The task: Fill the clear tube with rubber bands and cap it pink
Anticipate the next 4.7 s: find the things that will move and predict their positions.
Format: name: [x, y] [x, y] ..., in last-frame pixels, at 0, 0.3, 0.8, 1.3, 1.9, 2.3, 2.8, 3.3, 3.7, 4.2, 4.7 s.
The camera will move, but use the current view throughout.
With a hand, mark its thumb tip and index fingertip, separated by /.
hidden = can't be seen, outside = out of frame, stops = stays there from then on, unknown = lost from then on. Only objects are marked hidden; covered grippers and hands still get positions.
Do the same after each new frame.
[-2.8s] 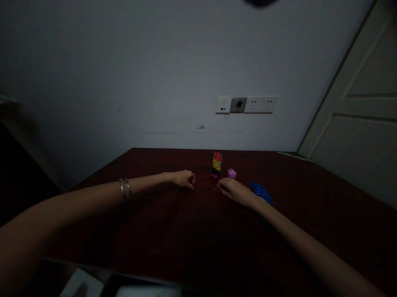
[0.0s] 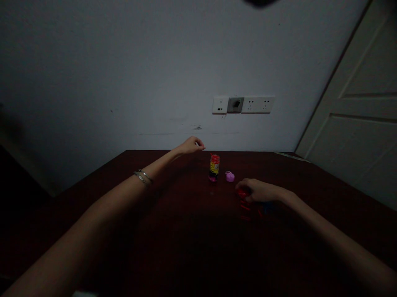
clear plastic tube: [214, 167] [214, 167] [214, 167] [215, 165] [215, 168] [216, 166] [216, 167] [216, 167] [216, 167] [202, 158] [200, 158]
bunch of red rubber bands: [242, 193] [242, 194] [240, 192] [226, 154] [214, 153] [215, 158] hidden hidden hidden hidden hidden
left hand: [204, 149]/[203, 150] [214, 152]/[215, 152] [216, 157]/[217, 148] [219, 170]/[220, 163] [220, 171]/[220, 165] [221, 171]/[221, 166] [221, 171]/[220, 167] [221, 171]/[221, 167] [221, 172]/[221, 167] [206, 161]/[207, 159] [203, 162]/[204, 160]
right hand: [247, 199]/[236, 190] [248, 198]/[239, 194] [246, 195]/[240, 196] [229, 157]/[225, 157] [217, 155]/[213, 155] [216, 150]/[218, 159] [209, 150]/[217, 163] [209, 151]/[217, 164] [213, 141]/[218, 156] [221, 163]/[217, 161] [207, 169]/[204, 171]

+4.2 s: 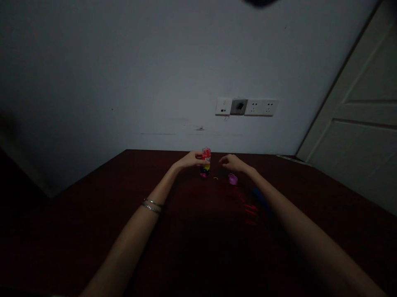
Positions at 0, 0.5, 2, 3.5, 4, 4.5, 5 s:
clear plastic tube: [206, 160] [204, 161] [207, 167] [208, 171] stops
left hand: [209, 164]/[210, 162] [206, 164]/[207, 162] [208, 172]/[211, 169] [208, 177]/[212, 173] stops
right hand: [224, 165]/[219, 163] [209, 171]/[206, 172] [214, 172]/[212, 174] [212, 155]/[209, 155] [206, 158]/[209, 162] [209, 146]/[210, 159] [210, 146]/[211, 159]

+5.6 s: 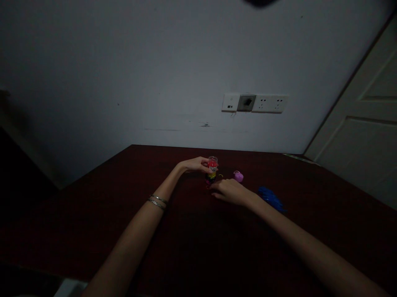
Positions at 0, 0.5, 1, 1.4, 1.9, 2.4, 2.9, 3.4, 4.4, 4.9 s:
yellow rubber band: [221, 175] [221, 175] [221, 175] [221, 175] [221, 175] [221, 174] [222, 158] [215, 156] hidden hidden
right hand: [215, 194]/[212, 192] [212, 190]/[212, 193] [218, 190]/[215, 189] [211, 187]/[210, 188] [240, 186]/[235, 188] [222, 175]/[222, 175] [224, 159]/[223, 160] [218, 159]/[217, 161] stops

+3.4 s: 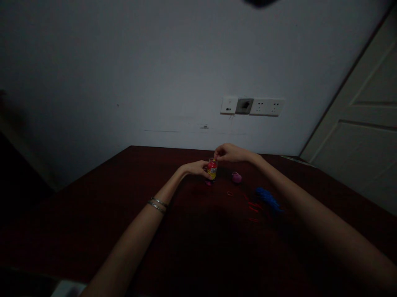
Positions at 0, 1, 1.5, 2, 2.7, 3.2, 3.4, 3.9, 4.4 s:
right hand: [217, 161]/[216, 162] [215, 162]/[214, 165] [217, 162]/[214, 163] [217, 162]/[216, 164] [216, 159]/[214, 161] [216, 162]/[216, 164] [215, 163]/[217, 167] [206, 160]/[217, 169] [205, 164]/[216, 173]

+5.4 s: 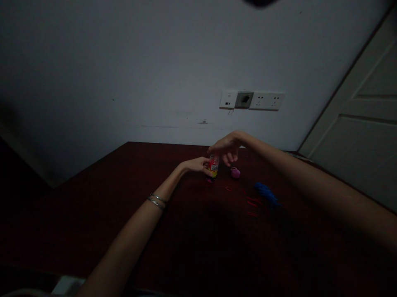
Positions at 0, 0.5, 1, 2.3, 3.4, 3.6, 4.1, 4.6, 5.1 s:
clear plastic tube: [213, 167] [214, 167] [215, 169] [218, 172] [219, 166] [220, 166] [220, 167] stops
left hand: [213, 177]/[216, 171] [212, 176]/[216, 170] [213, 177]/[219, 170] [214, 178]/[222, 172] [218, 175]/[220, 165] [218, 176]/[221, 164] [217, 172]/[222, 162] [236, 186]/[240, 185] [230, 190]/[231, 194]
right hand: [206, 157]/[218, 168] [204, 162]/[215, 169] [209, 160]/[218, 167] [209, 158]/[219, 166] [240, 182]/[232, 180] [240, 183]/[231, 181] [244, 190]/[238, 191] [252, 195]/[244, 194] [254, 202]/[246, 200]

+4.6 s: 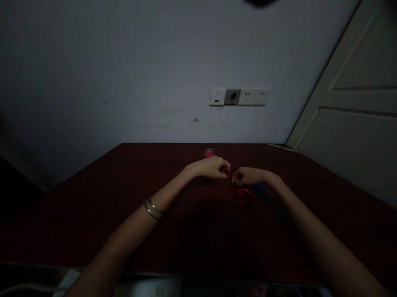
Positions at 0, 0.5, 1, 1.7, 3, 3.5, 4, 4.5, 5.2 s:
clear plastic tube: [209, 155] [209, 155] [209, 155] [209, 161] stops
bunch of red rubber bands: [242, 191] [239, 191] [235, 191] [230, 179] [211, 157] hidden hidden hidden hidden
bunch of red rubber bands: hidden hidden hidden hidden hidden [248, 192] [249, 195] [249, 198] [221, 149]
single red rubber band: [222, 181] [224, 181] [209, 146] hidden hidden hidden hidden hidden hidden
single red rubber band: hidden hidden hidden [240, 202] [240, 202] [240, 202] [239, 201] [236, 184] [210, 150]
left hand: [225, 178]/[229, 177] [222, 182]/[222, 186] [207, 147]/[210, 148] [206, 165]/[213, 149] [215, 171]/[218, 157] [229, 156]/[229, 152] [239, 202]/[237, 199] [233, 185]/[233, 185] [209, 152]/[209, 153]
right hand: [241, 185]/[235, 186] [243, 192]/[236, 191] [237, 193]/[234, 192] [232, 181]/[229, 181] [212, 151]/[213, 151] [252, 183]/[242, 179] [262, 202]/[245, 193] [258, 201]/[253, 200] [225, 152]/[223, 152]

